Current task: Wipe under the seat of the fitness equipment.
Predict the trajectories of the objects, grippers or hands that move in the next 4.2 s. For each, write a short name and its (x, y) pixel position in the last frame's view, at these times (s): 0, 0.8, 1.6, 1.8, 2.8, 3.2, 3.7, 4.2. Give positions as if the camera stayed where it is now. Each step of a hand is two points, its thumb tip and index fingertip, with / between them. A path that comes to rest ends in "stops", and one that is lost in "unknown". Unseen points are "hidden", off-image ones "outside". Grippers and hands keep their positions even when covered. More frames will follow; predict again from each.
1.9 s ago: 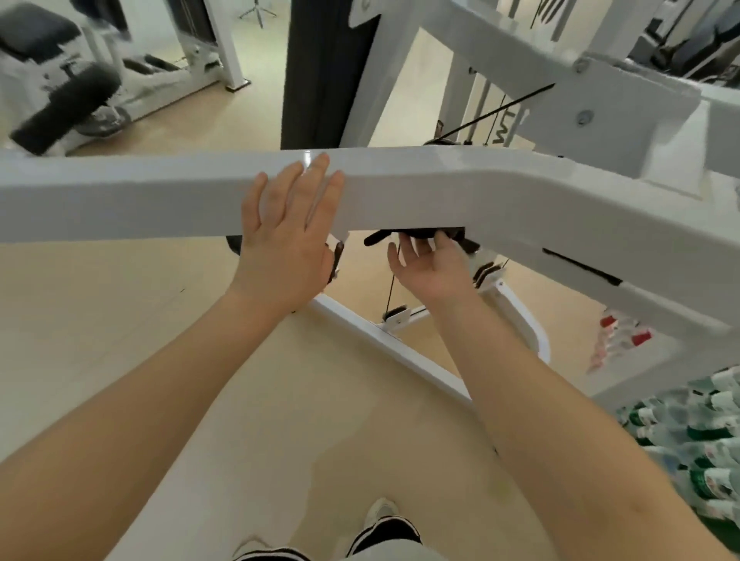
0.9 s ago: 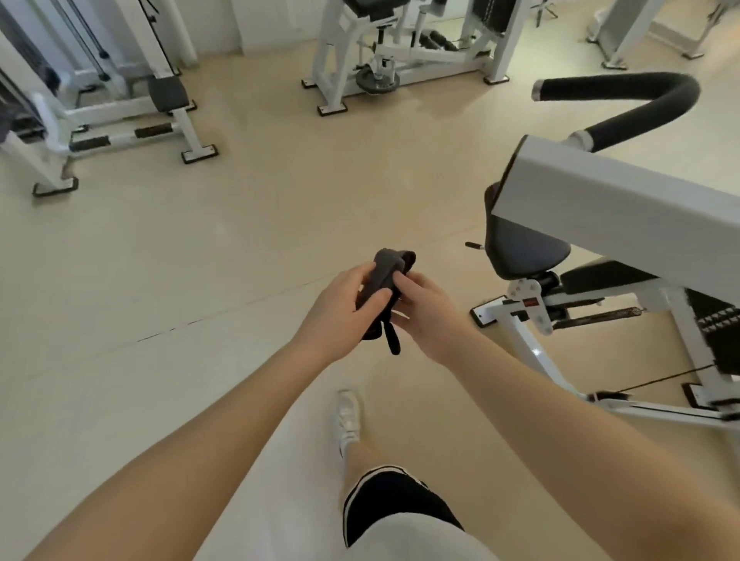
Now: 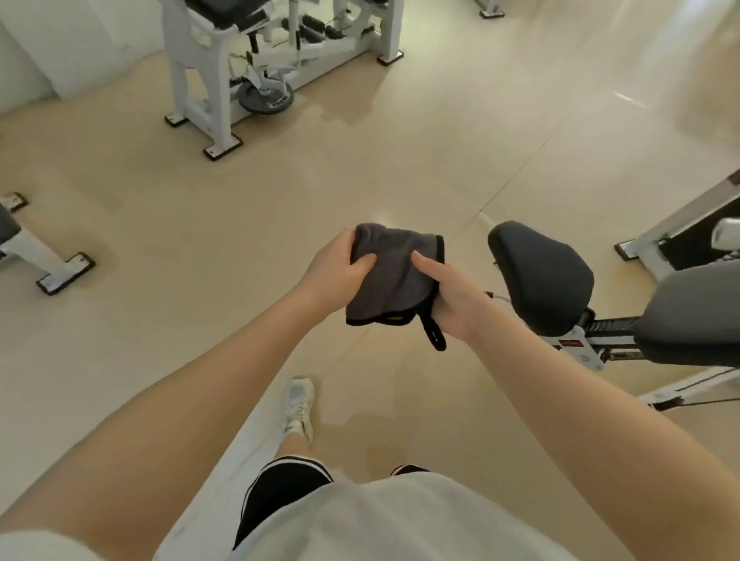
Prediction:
dark gray rag: (393, 275) (532, 97) (640, 88) (644, 94) (597, 275) (589, 306) (593, 319) (593, 316)
left hand: (372, 249)/(374, 235) (534, 67)/(538, 74) (654, 71)/(650, 81) (660, 84)/(656, 93) (580, 267)/(584, 270) (578, 259)/(585, 266) (590, 260)/(585, 269) (592, 269)/(582, 272)
right hand: (410, 252)/(396, 255) (552, 91)/(542, 102) (652, 92)/(648, 91) (653, 95)/(656, 95) (600, 275)/(609, 279) (593, 303)/(586, 310) (592, 312)/(588, 325) (592, 311)/(584, 319)

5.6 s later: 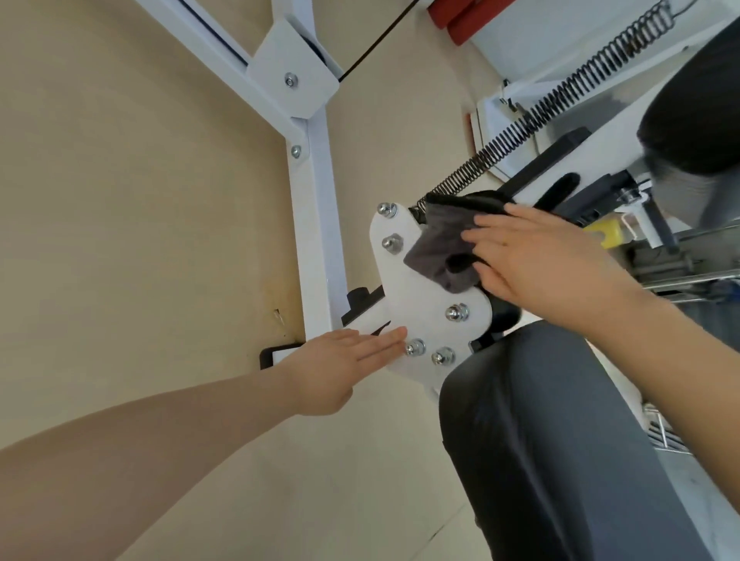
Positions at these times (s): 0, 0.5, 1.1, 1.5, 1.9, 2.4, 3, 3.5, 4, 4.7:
dark gray rag: (453, 239) (484, 218) (503, 191) (382, 289) (389, 267) (344, 286) (310, 300) (310, 188) (303, 193) (303, 310)
left hand: (345, 377)/(409, 332) (351, 365)/(407, 327) (366, 340)/(407, 297) (334, 348)/(374, 310) (313, 368)/(350, 325) (243, 364)/(276, 327) (167, 297)/(204, 249) (156, 286)/(191, 212) (154, 286)/(190, 212) (156, 316)/(184, 264)
right hand: (474, 255)/(475, 248) (495, 247)/(502, 229) (500, 236)/(505, 227) (407, 334)/(375, 326) (409, 308)/(383, 292) unknown

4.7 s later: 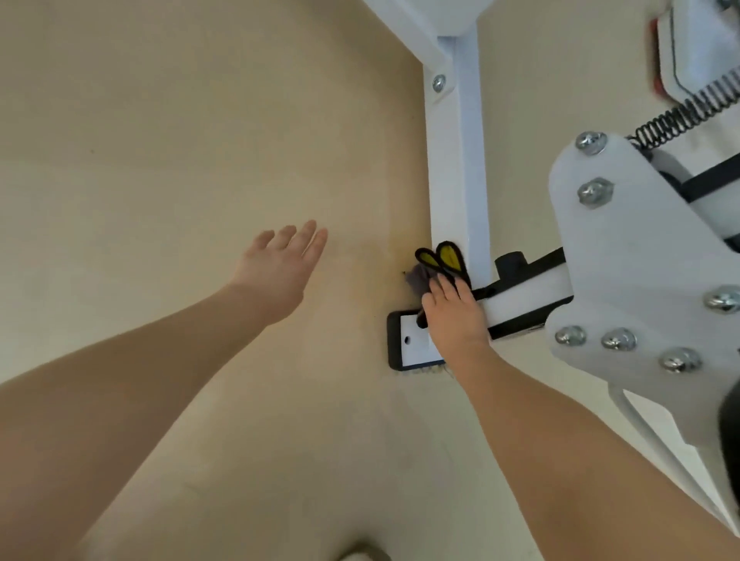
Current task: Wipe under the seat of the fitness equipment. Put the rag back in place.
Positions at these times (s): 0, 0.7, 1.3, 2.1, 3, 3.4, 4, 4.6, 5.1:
dark gray rag: (435, 275) (345, 319) outside hidden hidden hidden hidden hidden hidden
left hand: (297, 271)/(323, 218) (236, 383)/(228, 327) outside unknown
right hand: (433, 308)/(425, 288) (342, 317)/(345, 311) outside unknown

